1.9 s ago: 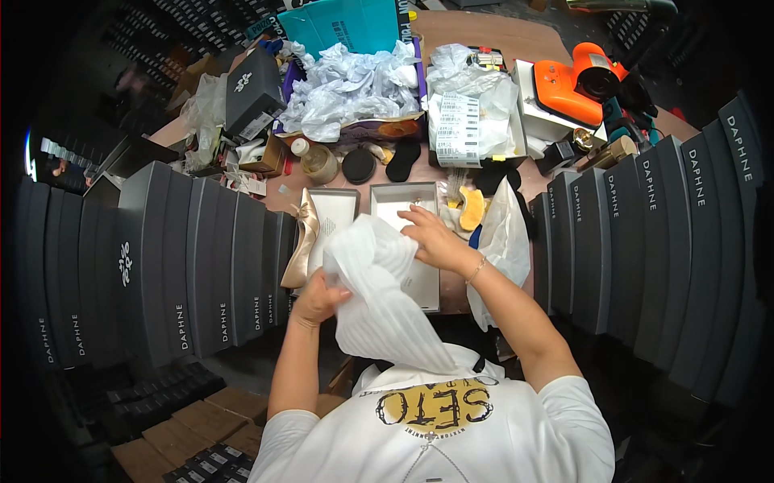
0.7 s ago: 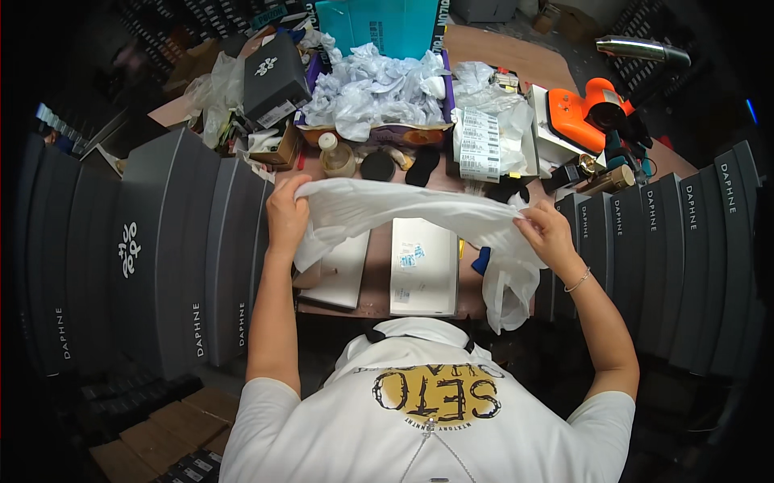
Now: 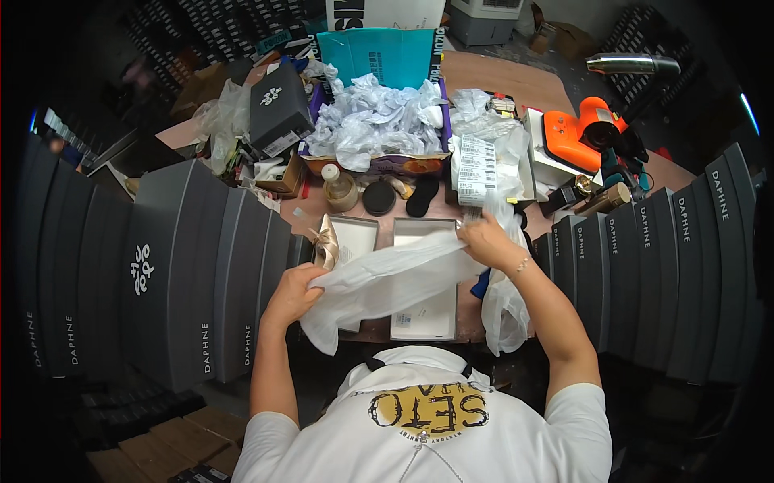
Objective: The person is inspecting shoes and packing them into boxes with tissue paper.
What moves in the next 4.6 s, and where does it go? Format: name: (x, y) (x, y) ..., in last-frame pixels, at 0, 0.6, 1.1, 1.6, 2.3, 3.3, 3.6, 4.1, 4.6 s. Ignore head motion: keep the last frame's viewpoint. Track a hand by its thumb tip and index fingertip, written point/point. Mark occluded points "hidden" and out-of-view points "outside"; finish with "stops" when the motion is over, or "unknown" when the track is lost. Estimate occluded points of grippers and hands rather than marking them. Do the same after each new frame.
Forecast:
white ribbed wrapping sheet: (389, 275) (409, 278) (406, 287) (408, 270) (407, 289) (416, 291) (408, 266) (417, 288) (433, 268)
gray shoebox base: (424, 280) (424, 280) (424, 280) (424, 280) (424, 280) (424, 280) (407, 251) (415, 275) (423, 254)
left hand: (319, 289)/(325, 275) (414, 303)/(411, 298) (391, 271)/(384, 240) (389, 239)/(387, 228) (399, 292)/(403, 275) (393, 277)/(387, 271) (370, 266)/(369, 262) (387, 288)/(372, 277) (445, 270)/(445, 252)
right hand: (463, 247)/(463, 235) (448, 258)/(449, 253) (425, 307)/(416, 287) (426, 311)/(427, 307) (424, 319)/(407, 273) (402, 274)/(405, 246) (429, 282)/(455, 241) (439, 279)/(458, 255) (523, 176)/(525, 178)

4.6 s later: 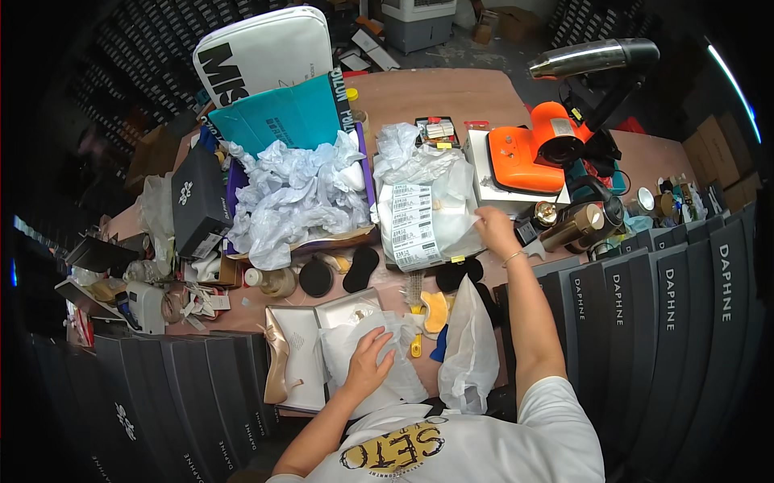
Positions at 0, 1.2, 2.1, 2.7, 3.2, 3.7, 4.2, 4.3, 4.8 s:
white fabric dust bag: hidden hidden (501, 184) (461, 205) (455, 208) (432, 222) (432, 211) (421, 211) (429, 243)
white fabric dust bag: (452, 211) (406, 322) (388, 264) (436, 226) (455, 245) stops
strip of barcode labels: (412, 223) (412, 223) (412, 223) (412, 223) (418, 238) (443, 276) (421, 222) stops
left hand: (394, 354)/(391, 334) (408, 337)/(402, 316) (386, 285)/(384, 268) (447, 264)/(451, 249) (444, 288)/(442, 268) (443, 283)/(440, 258) (401, 241)/(397, 234) (379, 246)/(377, 234) (397, 328)/(397, 314)
right hand: (474, 221)/(476, 221) (439, 244)/(440, 235) (521, 209)/(513, 202) (456, 226)/(461, 225) (402, 227)/(411, 223) (454, 208)/(448, 208) (466, 207)/(459, 204) (471, 205)/(463, 202) (480, 195)/(473, 189)

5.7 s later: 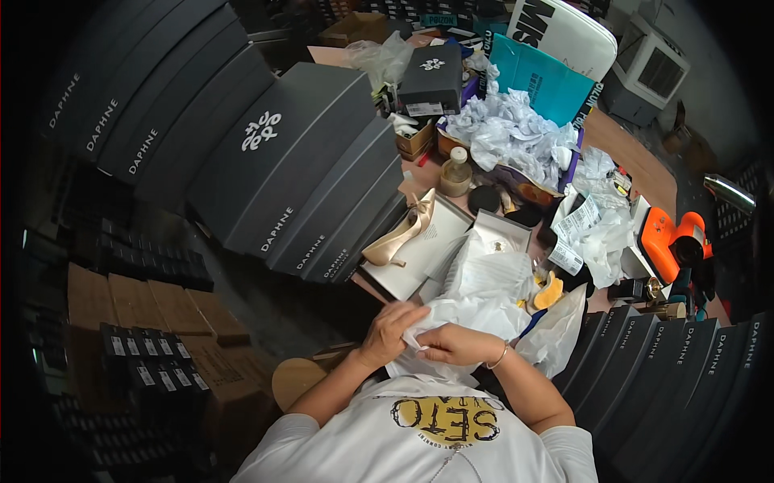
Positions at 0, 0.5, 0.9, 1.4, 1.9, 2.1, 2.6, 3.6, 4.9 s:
white ribbed wrapping sheet: (493, 278) (493, 278) (493, 278) (493, 278) (493, 278) (493, 278) (493, 278) (482, 278) (469, 269)
gold satin high-heeled shoe: (402, 232) (408, 226) (424, 273) (429, 357) (422, 379) (444, 362) (449, 314) (563, 308) (483, 271)
white fabric dust bag: (453, 328) (332, 354) (360, 317) (378, 337) (393, 376) (435, 373) (448, 309) (557, 317) (483, 271)
left hand: (405, 327)/(418, 302) (294, 349)/(301, 349) (340, 303)/(343, 291) (376, 337)/(378, 329) (418, 426)/(428, 417) (435, 451)/(453, 451) (408, 330)/(420, 309) (451, 229)/(449, 230) (412, 282)/(417, 282)
right hand: (424, 354)/(435, 349) (375, 274)/(389, 250) (421, 315)/(429, 292) (470, 389)/(445, 370) (462, 413)/(444, 390) (446, 395)/(447, 370) (419, 331)/(434, 309) (550, 325)/(549, 310) (504, 267)/(518, 254)

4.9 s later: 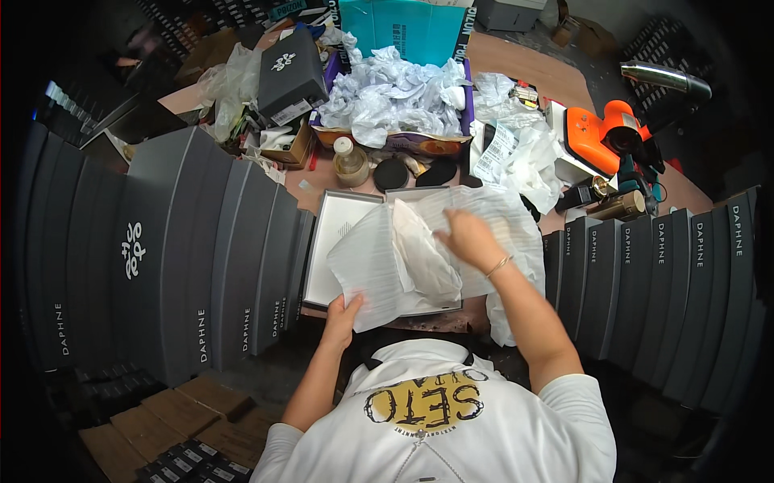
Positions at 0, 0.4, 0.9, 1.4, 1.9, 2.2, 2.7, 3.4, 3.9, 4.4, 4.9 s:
white ribbed wrapping sheet: (405, 263) (410, 260) (466, 258) (484, 254) (496, 266) (496, 266) (496, 266) (496, 266) (423, 253) (401, 241) hidden
gray shoebox lid with white logo: (339, 248) (339, 248) (339, 248) (339, 248) (339, 248) (339, 248) (339, 248) (339, 248) (343, 250) (456, 240) (421, 246)
shoe in a white dust bag: (514, 296) (514, 296) (514, 296) (522, 285) (484, 271) (342, 259) (428, 237) (415, 241) hidden hidden hidden
left hand: (358, 293)/(363, 289) (345, 277)/(357, 272) (422, 285)/(413, 264) (449, 268)/(451, 254) (470, 273)/(486, 267) (360, 299)/(354, 262) (368, 242)/(377, 208) (447, 253)/(429, 242) (371, 289)/(362, 276) (415, 296)/(422, 294) (394, 273)/(392, 271)
right hand: (441, 237)/(449, 217) (415, 282)/(422, 261) (485, 248)/(505, 225) (535, 298)/(536, 280) (416, 343)/(406, 326) (438, 346)/(424, 325) (504, 283)/(502, 254) (459, 314)/(453, 307) (405, 275)/(414, 240) (495, 236)/(478, 231) (444, 239)/(446, 241)

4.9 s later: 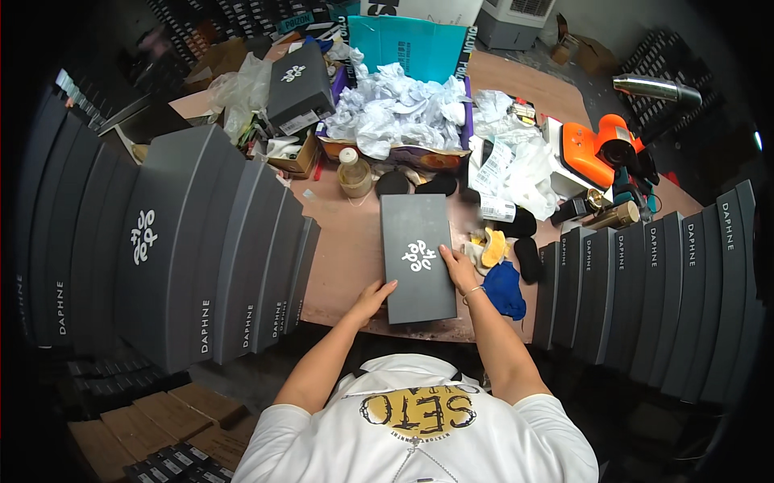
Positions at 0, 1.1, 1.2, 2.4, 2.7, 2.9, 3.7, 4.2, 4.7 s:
gray shoebox base: (418, 261) (410, 339) (410, 342) outside outside outside outside outside hidden
gray shoebox lid with white logo: (418, 256) (396, 339) (395, 344) outside outside outside outside outside hidden
gray shoebox base: (179, 251) (179, 251) (179, 251) (179, 251) (179, 251) (179, 251) (179, 251) (236, 288) (412, 281)
gray shoebox lid with white logo: (148, 238) (148, 238) (148, 238) (148, 238) (148, 238) (148, 238) (148, 238) (198, 265) (409, 278)
left hand: (392, 282)/(390, 281) (384, 360)/(401, 346) (382, 367)/(403, 352) outside outside outside outside (298, 428)/(288, 407) (384, 302)/(382, 296)
right hand: (441, 249)/(443, 252) (460, 298)/(436, 302) (460, 305)/(437, 307) outside/(320, 476) outside outside (189, 308)/(232, 229) (269, 289)/(270, 238) (436, 300)/(435, 296)

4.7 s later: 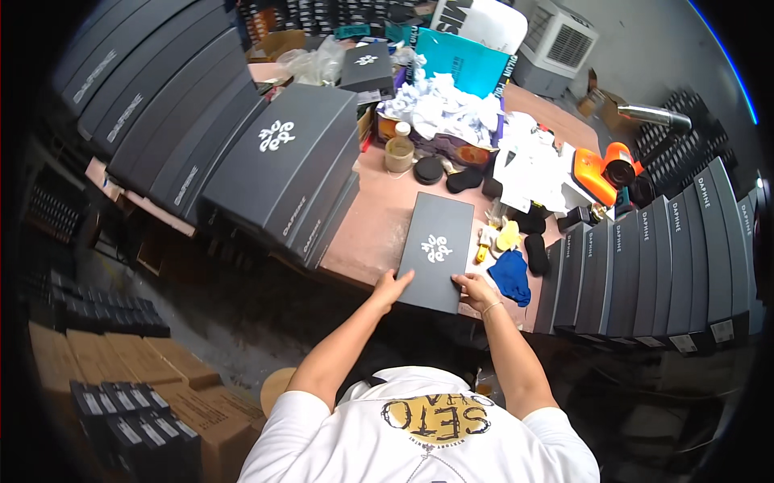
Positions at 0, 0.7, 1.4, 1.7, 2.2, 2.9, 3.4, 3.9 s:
gray shoebox base: (435, 256) (447, 252) (451, 241) stops
gray shoebox lid with white logo: (435, 249) (381, 220) stops
white ribbed wrapping sheet: hidden (446, 249) (390, 216) (387, 216) (403, 217) stops
cream pointed shoe with strap: hidden hidden (437, 260) (435, 259) (442, 241) (447, 219) (482, 223) (413, 227)
white fabric dust bag: hidden hidden (441, 235) (442, 235) (439, 223) (432, 249) (378, 209) (376, 199)
left hand: (408, 267)/(403, 268) (403, 256)/(397, 239) (424, 239)/(416, 226) (404, 222)/(401, 222) (390, 232)/(384, 221) (413, 238)/(423, 239) (355, 222)/(350, 207) (406, 227)/(425, 235)
right hand: (455, 277)/(453, 276) (459, 260)/(473, 244) (457, 244)/(458, 225) (466, 245)/(469, 221) (445, 236)/(444, 221) (453, 275)/(451, 264) (508, 242)/(509, 235) (440, 251)/(439, 242)

